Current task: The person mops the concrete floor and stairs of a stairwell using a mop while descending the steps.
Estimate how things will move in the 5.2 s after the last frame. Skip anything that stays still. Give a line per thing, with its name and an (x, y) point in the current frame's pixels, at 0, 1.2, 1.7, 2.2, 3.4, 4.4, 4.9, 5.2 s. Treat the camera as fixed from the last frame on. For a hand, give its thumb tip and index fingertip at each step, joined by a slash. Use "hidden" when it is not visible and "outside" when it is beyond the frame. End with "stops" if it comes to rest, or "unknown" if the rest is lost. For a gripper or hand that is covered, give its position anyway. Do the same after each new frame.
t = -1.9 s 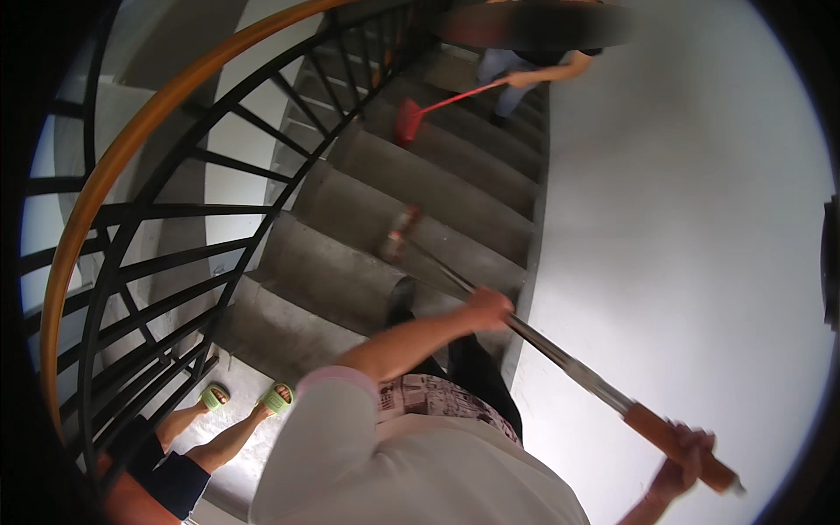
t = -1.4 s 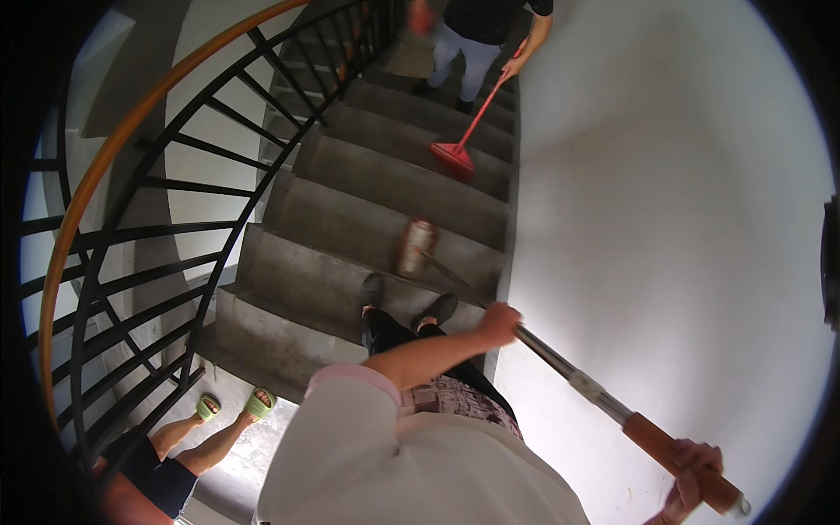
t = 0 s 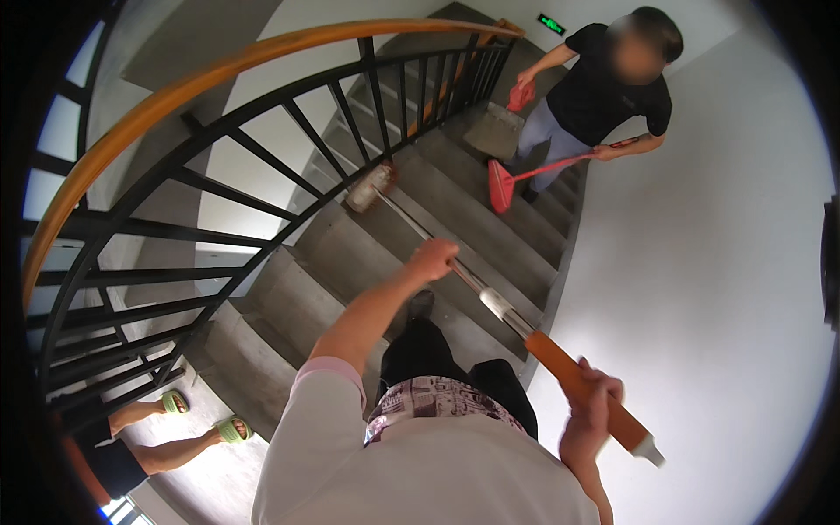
mop with metal pole and orange grip: (488, 297) hidden hidden (712, 169) (483, 182) (583, 363) (593, 406) (582, 394)
left hand: (451, 266)/(449, 260) (347, 289)/(344, 284) (371, 379)/(372, 381) (377, 359)/(377, 361) (465, 220)/(459, 211) (537, 342)/(528, 334) (546, 383)/(545, 371) (534, 367)/(536, 360)
right hand: (602, 385)/(599, 384) (594, 110)/(597, 106) (652, 167)/(656, 147) (721, 224)/(719, 223) (682, 85)/(704, 123) (695, 441)/(727, 426) (665, 477)/(672, 487) (650, 483)/(659, 481)

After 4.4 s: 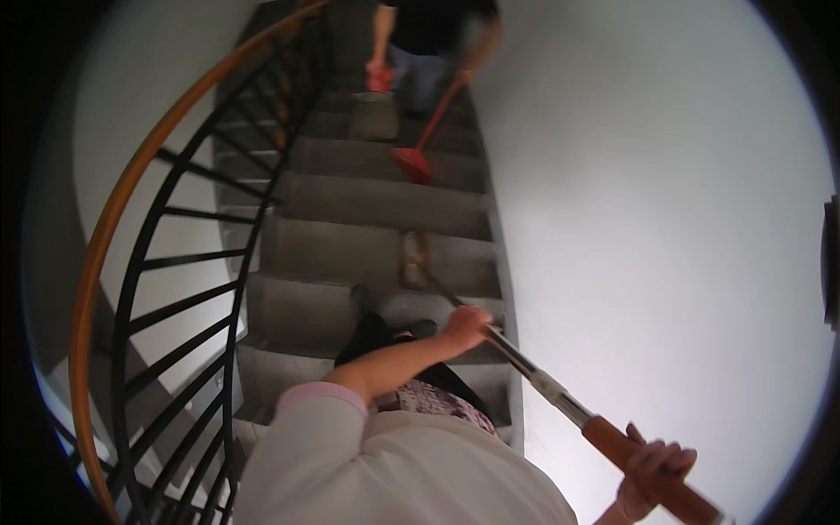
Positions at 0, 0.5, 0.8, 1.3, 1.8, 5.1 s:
mop with metal pole and orange grip: (532, 371) (566, 375) (551, 372) (554, 371) (550, 378) (479, 518)
left hand: (493, 332)/(482, 328) (522, 350)/(516, 339) (504, 341)/(503, 334) (517, 334)/(510, 328) (502, 351)/(497, 344) (462, 439)/(464, 433)
right hand: (625, 475)/(659, 456) (637, 451)/(647, 456) (611, 479)/(623, 470) (624, 468)/(618, 480) (637, 464)/(639, 472) outside

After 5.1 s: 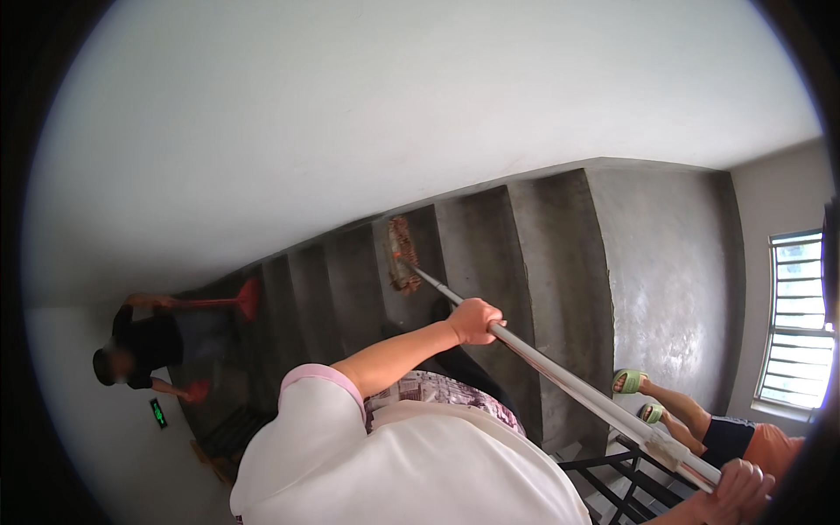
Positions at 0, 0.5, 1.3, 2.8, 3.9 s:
mop with metal pole and orange grip: (577, 388) (547, 335) (393, 305) (260, 432) (261, 430)
left hand: (502, 327)/(494, 326) (493, 293)/(485, 292) (408, 278)/(399, 285) (289, 416)/(289, 418) (286, 407)/(287, 409)

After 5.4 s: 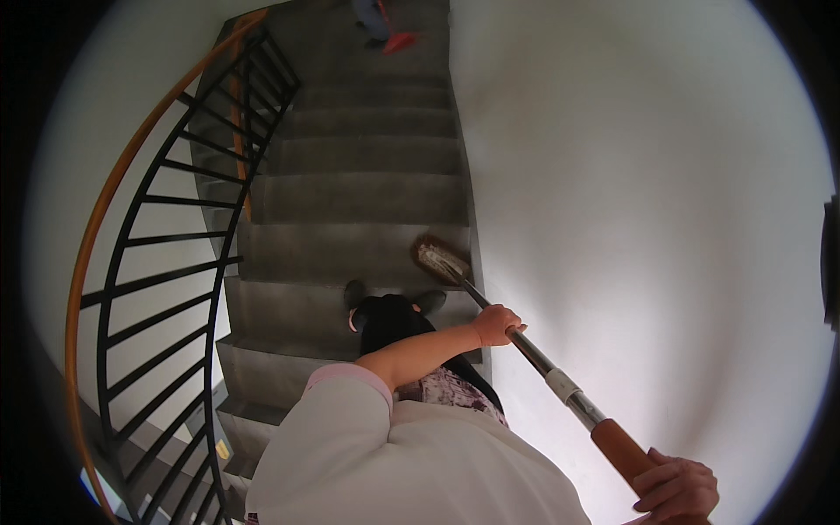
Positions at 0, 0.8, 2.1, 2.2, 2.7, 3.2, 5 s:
mop with metal pole and orange grip: (545, 365) (424, 223) (324, 187) (317, 185) (414, 155) (418, 212) (338, 318)
left hand: (524, 327)/(512, 329) (408, 220)/(396, 218) (311, 199)/(311, 198) (306, 200)/(306, 198) (430, 174)/(420, 178) (406, 230)/(401, 225) (394, 273)/(401, 261)
right hand: (648, 523)/(664, 509) (568, 287)/(577, 288) (391, 163)/(389, 168) (369, 162)/(371, 165) (457, 109)/(492, 119) (487, 219)/(517, 222) unknown

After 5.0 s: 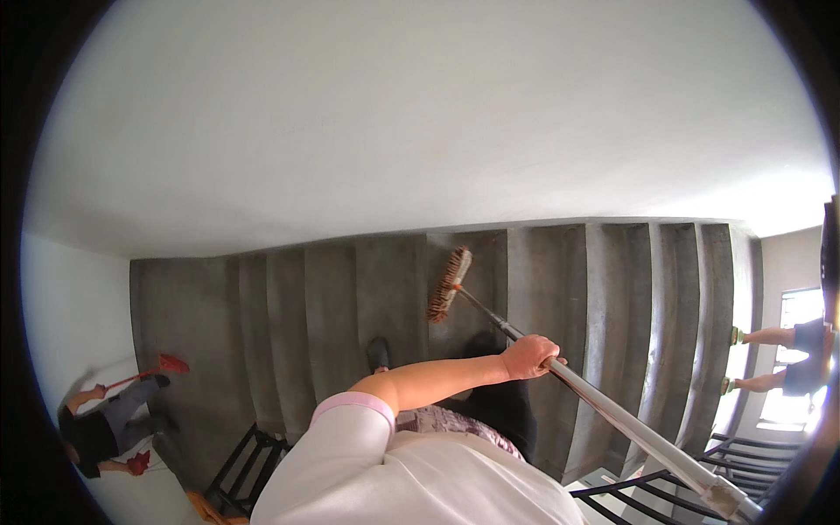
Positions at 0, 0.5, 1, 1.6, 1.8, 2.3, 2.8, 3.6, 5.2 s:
mop with metal pole and orange grip: (630, 427) (586, 430) (547, 441) (544, 404) (538, 408) (492, 416) (478, 391) (379, 431) (358, 467)
left hand: (557, 363)/(545, 357) (525, 341)/(513, 340) (463, 360)/(455, 358) (463, 330)/(457, 329) (445, 329)/(442, 327) (425, 322)/(414, 319) (418, 314)/(407, 312) (374, 402)/(365, 410) (363, 430)/(364, 438)

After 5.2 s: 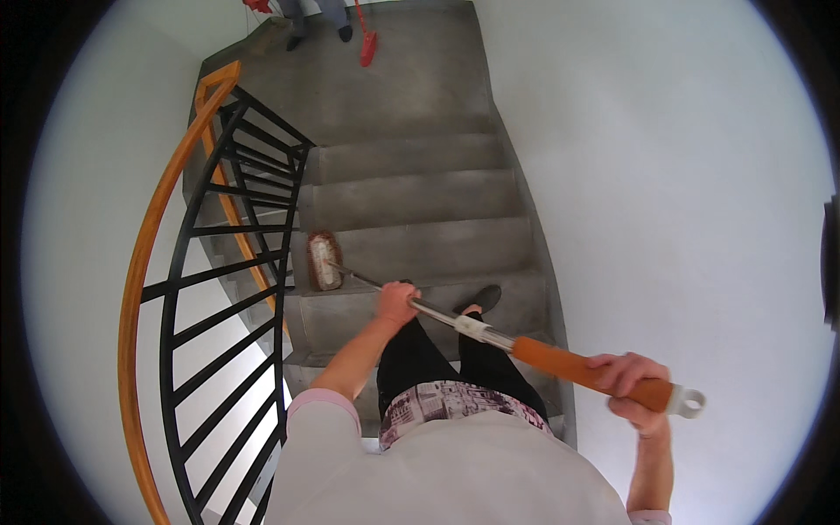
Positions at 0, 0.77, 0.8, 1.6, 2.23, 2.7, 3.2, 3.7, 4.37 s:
mop with metal pole and orange grip: (462, 323) (646, 307) (644, 303) (571, 309) (638, 279) (471, 209) (479, 220) (530, 221) (611, 201)
left hand: (421, 298)/(413, 300) (595, 287)/(589, 286) (595, 285)/(590, 285) (502, 289)/(491, 288) (572, 253)/(570, 252) (425, 214)/(422, 209) (443, 225)/(438, 220) (485, 225)/(481, 220) (571, 207)/(567, 208)
right hand: (616, 408)/(627, 399) (763, 415)/(771, 408) (761, 416)/(769, 409) (720, 383)/(737, 378) (767, 388)/(770, 380) (613, 230)/(623, 221) (600, 246)/(606, 235) (675, 251)/(680, 254) (713, 222)/(717, 222)

